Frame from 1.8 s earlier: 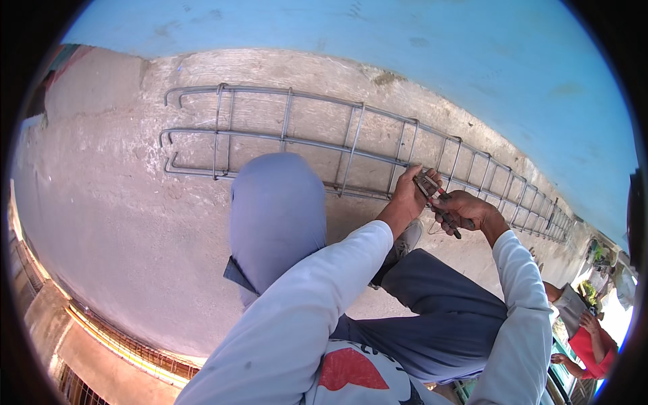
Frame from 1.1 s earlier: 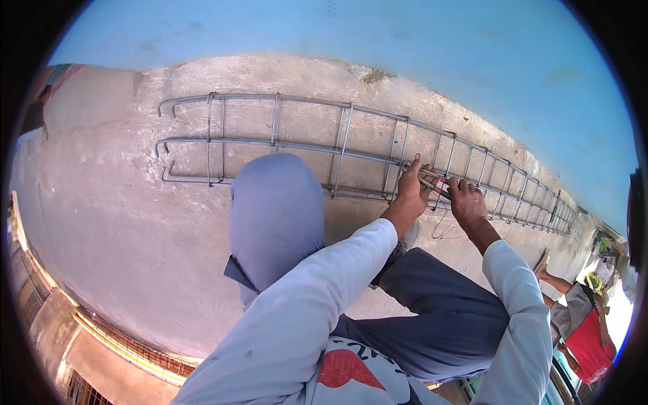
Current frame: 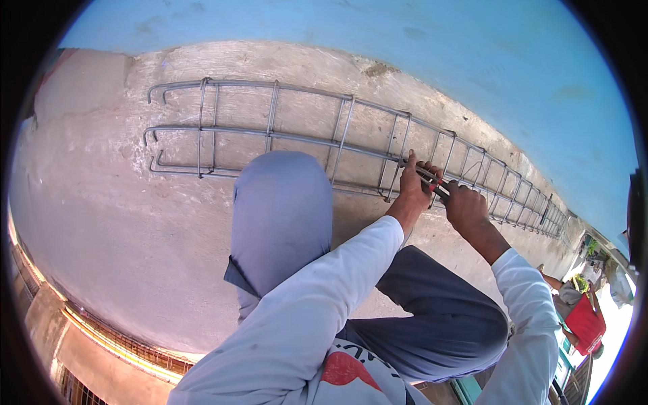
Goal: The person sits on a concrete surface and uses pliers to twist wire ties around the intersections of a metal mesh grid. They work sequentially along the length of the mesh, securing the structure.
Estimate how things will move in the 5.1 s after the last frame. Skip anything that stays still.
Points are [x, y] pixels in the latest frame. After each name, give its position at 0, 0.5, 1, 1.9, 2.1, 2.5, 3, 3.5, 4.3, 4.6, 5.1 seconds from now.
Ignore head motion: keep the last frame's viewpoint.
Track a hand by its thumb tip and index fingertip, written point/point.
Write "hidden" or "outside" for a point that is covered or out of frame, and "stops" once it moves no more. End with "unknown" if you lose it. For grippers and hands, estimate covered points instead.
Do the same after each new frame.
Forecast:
metal pincer pliers with red and black handles: [438, 183] [436, 190] [436, 183] [460, 175] [462, 169] [459, 170] [455, 170] [452, 171] [462, 167] [450, 157] [447, 153]
thin tie wire: hidden [431, 226] [431, 203] [428, 159] [440, 156] [440, 162] [436, 167] [431, 153] [438, 118] [433, 109] [426, 109]
left hand: [408, 151]/[422, 162] [406, 154]/[422, 166] [411, 151]/[423, 164] [424, 160]/[427, 166] [433, 158]/[437, 162] [434, 158]/[434, 167] [434, 165]/[431, 172] [426, 154]/[426, 162] [432, 120]/[433, 124] [429, 113]/[430, 118] [425, 112]/[423, 114]
right hand: [448, 201]/[454, 193] [436, 209]/[444, 211] [442, 198]/[453, 204] [457, 190]/[455, 179] [457, 183]/[467, 170] [449, 166]/[449, 152] [445, 165]/[445, 164] [446, 173]/[456, 165] [461, 180]/[451, 175] [447, 178]/[440, 172] [444, 174]/[448, 147]

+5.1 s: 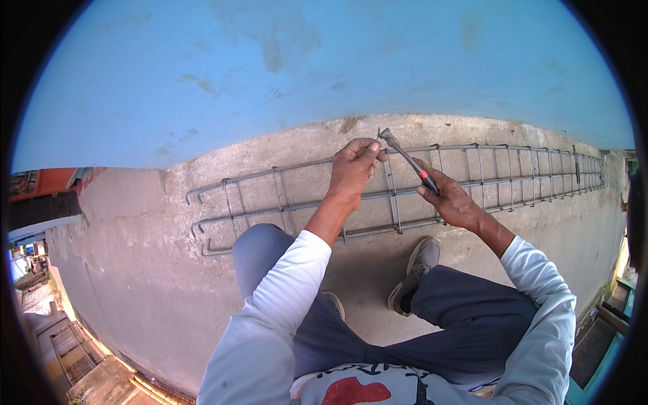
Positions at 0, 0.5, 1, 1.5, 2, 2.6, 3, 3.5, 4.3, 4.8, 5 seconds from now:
metal pincer pliers with red and black handles: [416, 168] [437, 159] [423, 165] [396, 172] [407, 163] [413, 167] [406, 166] [407, 165] [433, 164] [434, 170] [434, 170]
thin tie wire: [379, 141] [360, 146] [376, 141] [362, 133] [366, 138] [362, 134] [358, 139] [359, 145] [368, 149] [358, 156] [347, 221]
left hand: [377, 145]/[380, 147] [363, 153]/[367, 157] [375, 148]/[379, 153] [360, 138]/[368, 144] [364, 142]/[370, 149] [361, 140]/[369, 145] [358, 147]/[356, 146] [357, 152]/[355, 149] [370, 151]/[374, 155] [354, 154]/[353, 158] [338, 159]/[337, 159]
right hand: [419, 188]/[417, 162] [436, 167]/[432, 163] [429, 187]/[425, 160] [402, 190]/[397, 178] [413, 179]/[406, 155] [419, 181]/[412, 176] [409, 185]/[407, 173] [411, 184]/[411, 158] [429, 182]/[436, 162] [368, 170]/[361, 169] [360, 226]/[356, 229]

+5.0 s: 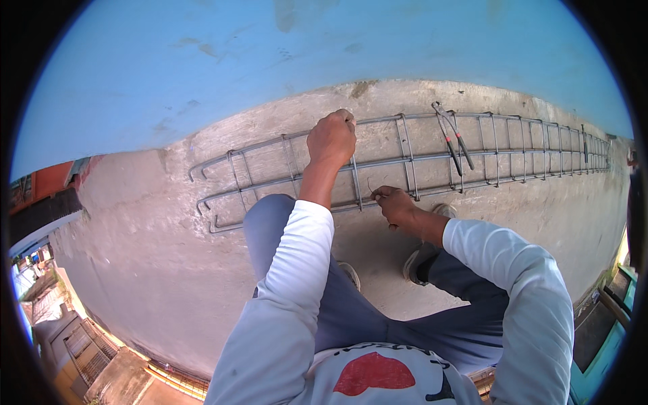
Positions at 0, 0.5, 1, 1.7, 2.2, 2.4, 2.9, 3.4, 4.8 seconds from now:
thin tie wire: [362, 187] [358, 165] [357, 168] [352, 170] [350, 169] [352, 167] stops
left hand: [352, 123]/[350, 123] [351, 140]/[356, 138] [360, 151]/[355, 147] [352, 172]/[349, 167] [349, 179]/[344, 165] [351, 176]/[346, 166] [358, 166]/[352, 157] [350, 153]/[350, 155] [351, 171]/[344, 157]
right hand: [375, 192]/[371, 196] [364, 172]/[359, 172] [357, 170]/[361, 172] [350, 167]/[349, 175] [350, 165]/[355, 174] [354, 164]/[360, 175] [356, 164]/[362, 174] [353, 163]/[361, 172] [368, 175]/[377, 177]

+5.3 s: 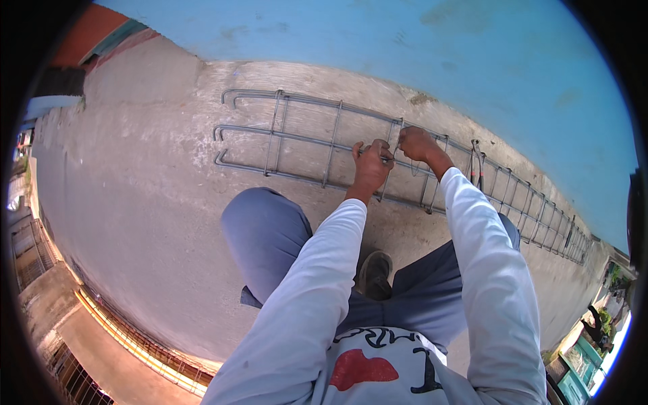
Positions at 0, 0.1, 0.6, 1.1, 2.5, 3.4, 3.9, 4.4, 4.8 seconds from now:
metal pincer pliers with red and black handles: [476, 166] [476, 166] [472, 169] [469, 172] [420, 163] [423, 176] [426, 165] [430, 172] [421, 177]
thin tie wire: [396, 152] [396, 161] [390, 167] [390, 176] [406, 171] [409, 171] [412, 153] hidden hidden
left hand: [389, 164]/[384, 149] [387, 163]/[381, 150] [384, 165]/[381, 152] [380, 160]/[381, 151] [411, 178]/[407, 168] [396, 162]/[411, 160] [400, 153]/[414, 151] [394, 150]/[413, 152] [402, 150]/[416, 151]
right hand: [395, 146]/[398, 145] [397, 151]/[398, 153] [396, 172]/[395, 174] [463, 188]/[478, 159] [440, 175]/[427, 166] [433, 172]/[434, 187] [448, 172]/[443, 157] [446, 181]/[447, 176] [425, 185]/[432, 198]

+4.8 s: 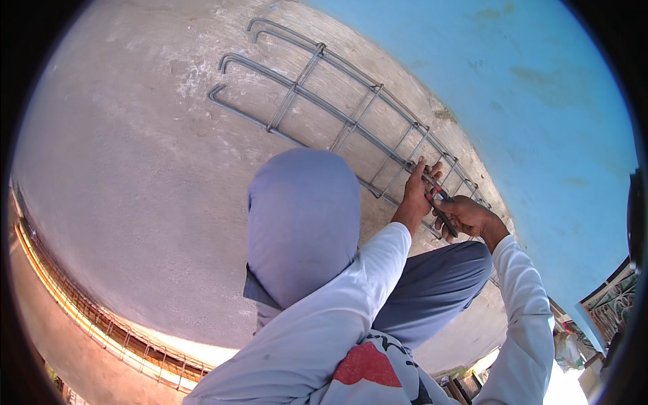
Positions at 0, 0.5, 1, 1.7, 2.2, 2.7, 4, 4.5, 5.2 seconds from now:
metal pincer pliers with red and black handles: [436, 193] [441, 183] [440, 190] [435, 193] [452, 193] [460, 182] stops
thin tie wire: hidden hidden [426, 183] [426, 176] [425, 171] [446, 181] [471, 135] [461, 182] [408, 129]
left hand: [420, 159]/[430, 165] [421, 156]/[433, 166] [416, 157]/[429, 163] [417, 161]/[427, 167] [424, 165]/[425, 175] [450, 179]/[448, 192] [441, 147]/[436, 162] [443, 180]/[431, 174] [417, 118]/[414, 113]
right hand: [437, 203]/[437, 216] [455, 197]/[464, 195] [449, 204]/[455, 202] [440, 205]/[446, 216] [463, 203]/[453, 203] [456, 181]/[448, 177] [511, 131]/[496, 112] [495, 148]/[489, 142] [411, 140]/[407, 139]

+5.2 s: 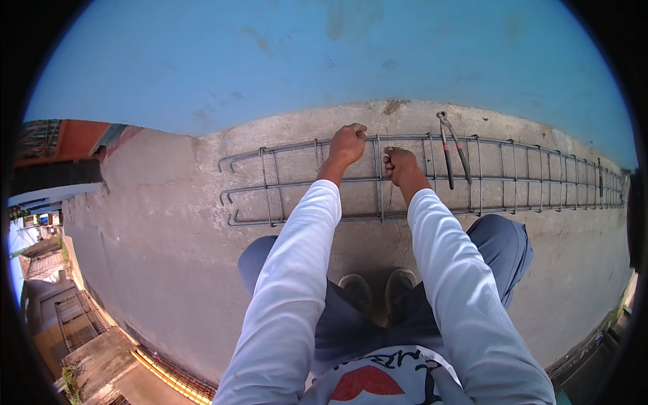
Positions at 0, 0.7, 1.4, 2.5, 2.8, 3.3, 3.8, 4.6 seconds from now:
thin tie wire: [375, 145] [386, 142] [397, 146] [388, 144] [390, 148] [390, 134] [392, 135] [387, 128]
left hand: [367, 133]/[366, 130] [384, 125]/[383, 128] [378, 141]/[384, 142] [385, 139]/[387, 142] [383, 137]/[384, 131] [382, 141]/[379, 134] [381, 140]/[384, 135] [385, 137]/[382, 134]
right hand: [388, 150]/[385, 152] [388, 144]/[388, 143] [397, 143]/[397, 143] [385, 138]/[396, 150] [387, 140]/[393, 148] [391, 143]/[398, 147] [398, 135]/[400, 137] [397, 126]/[397, 124]

